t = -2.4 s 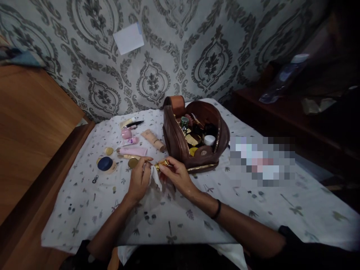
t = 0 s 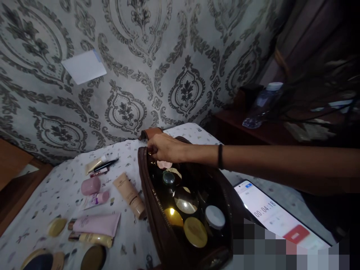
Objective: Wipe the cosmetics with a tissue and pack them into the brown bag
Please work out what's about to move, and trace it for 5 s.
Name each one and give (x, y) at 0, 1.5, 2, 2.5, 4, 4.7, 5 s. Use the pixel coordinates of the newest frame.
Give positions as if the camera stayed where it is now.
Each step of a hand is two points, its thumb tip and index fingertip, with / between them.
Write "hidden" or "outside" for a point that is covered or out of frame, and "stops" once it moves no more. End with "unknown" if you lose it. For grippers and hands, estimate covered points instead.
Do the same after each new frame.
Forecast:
beige jar with blue lid: (43, 262) (43, 262) (43, 262) (43, 262) outside (128, 269) (132, 259)
right hand: (153, 157)/(150, 157) (166, 142)/(169, 150) unknown

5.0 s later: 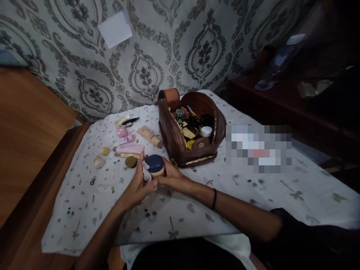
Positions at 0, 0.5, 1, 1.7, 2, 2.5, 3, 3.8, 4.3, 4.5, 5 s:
white tissue: (146, 174) (136, 172) (148, 171) (141, 185) (142, 179) (144, 171) (136, 173) (139, 174) (143, 178) (138, 174) (143, 178)
beige jar with blue lid: (155, 166) (153, 167) (153, 179) (149, 171) (149, 176) (156, 163) (152, 167) (152, 167) (155, 169) (151, 168) (155, 174)
left hand: (155, 176)/(145, 153) (142, 172)/(139, 154) (154, 169)/(156, 166) (137, 166)/(143, 170) (138, 160)/(142, 173) (162, 178)/(149, 159) (149, 178)/(146, 161) (150, 177)/(144, 160) (156, 182)/(148, 162) (152, 180)/(146, 161) (152, 190)/(152, 169)
right hand: (149, 181)/(149, 160) (149, 178)/(152, 168) (148, 191)/(146, 173) (147, 182)/(145, 161) (146, 187)/(144, 164) (155, 165)/(150, 158) (152, 171)/(150, 160) (150, 174)/(151, 162) (153, 164)/(150, 166) (150, 173)/(148, 162) (152, 166)/(151, 171)

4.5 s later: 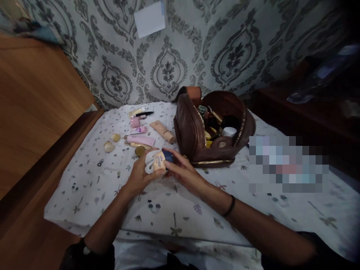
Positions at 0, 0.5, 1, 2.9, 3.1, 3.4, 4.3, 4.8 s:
white tissue: (150, 161) (156, 166) (149, 162) (154, 177) (149, 167) (149, 160) (152, 161) (157, 165)
beige jar with blue lid: (162, 160) (166, 166) (165, 158) (163, 163) (162, 169) (158, 175) (161, 172) (166, 168)
left hand: (164, 170)/(159, 151) (165, 179)/(166, 159) (163, 171)/(165, 169) (145, 150)/(163, 151) (143, 148)/(160, 146) (138, 153)/(152, 143) (151, 154)/(159, 153) (162, 168)/(170, 155)
right hand: (165, 161)/(162, 152) (168, 155)/(163, 161) (170, 149)/(163, 156) (158, 175)/(165, 153) (157, 179)/(160, 157) (158, 185)/(154, 164) (159, 181)/(155, 163) (160, 174)/(160, 162)

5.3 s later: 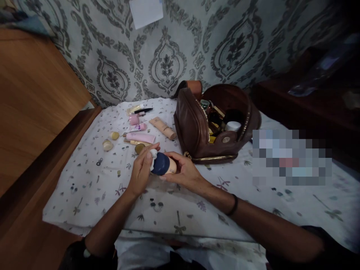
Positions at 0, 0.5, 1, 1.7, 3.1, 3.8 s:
white tissue: (153, 157) (152, 158) (159, 160) (152, 161) (155, 162) (156, 164)
beige jar with blue lid: (164, 164) (166, 158) (168, 154) (164, 174) (165, 160) (167, 163)
left hand: (150, 152)/(159, 145) (152, 154)/(153, 141) (161, 161)/(157, 141) (156, 158)/(158, 151) (174, 172)/(160, 144) (172, 174)/(165, 150)
right hand: (158, 181)/(159, 157) (160, 171)/(159, 153) (164, 161)/(166, 149) (161, 181)/(156, 167) (171, 156)/(163, 151) (170, 155)/(161, 156)

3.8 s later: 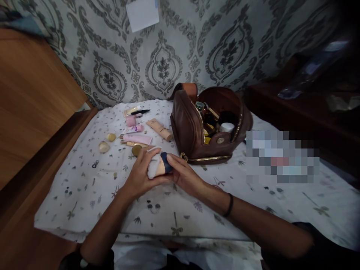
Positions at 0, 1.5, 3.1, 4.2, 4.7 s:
beige jar with blue lid: (163, 164) (164, 165) (200, 98) hidden (195, 99)
left hand: (169, 174)/(162, 151) (165, 173)/(167, 156) unknown
right hand: (166, 156)/(158, 157) (164, 158)/(161, 158) (208, 96)/(201, 85) unknown

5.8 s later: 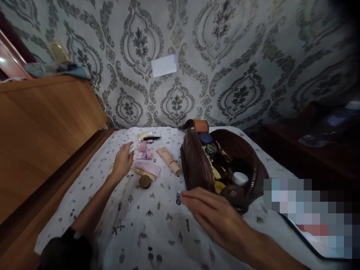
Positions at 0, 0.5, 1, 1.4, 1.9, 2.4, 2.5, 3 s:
white tissue: (149, 163) (143, 143) (162, 189) (168, 213) (166, 203) (170, 208) (171, 208) (165, 203)
small pink jar: (142, 147) (145, 147) (170, 185) (171, 190) (173, 197) hidden hidden hidden
left hand: (133, 151)/(134, 144) (145, 146)/(140, 145) (159, 192)/(162, 174) (167, 234)/(173, 199) (164, 202)/(163, 185) (166, 213)/(174, 197) (168, 213)/(173, 194) (168, 210)/(161, 184)
right hand: (195, 206)/(178, 202) (169, 204)/(162, 203) (174, 198)/(163, 188) (163, 219)/(159, 199) (162, 213)/(167, 192) (166, 209)/(164, 195) (166, 212)/(163, 200) (167, 212)/(162, 194)

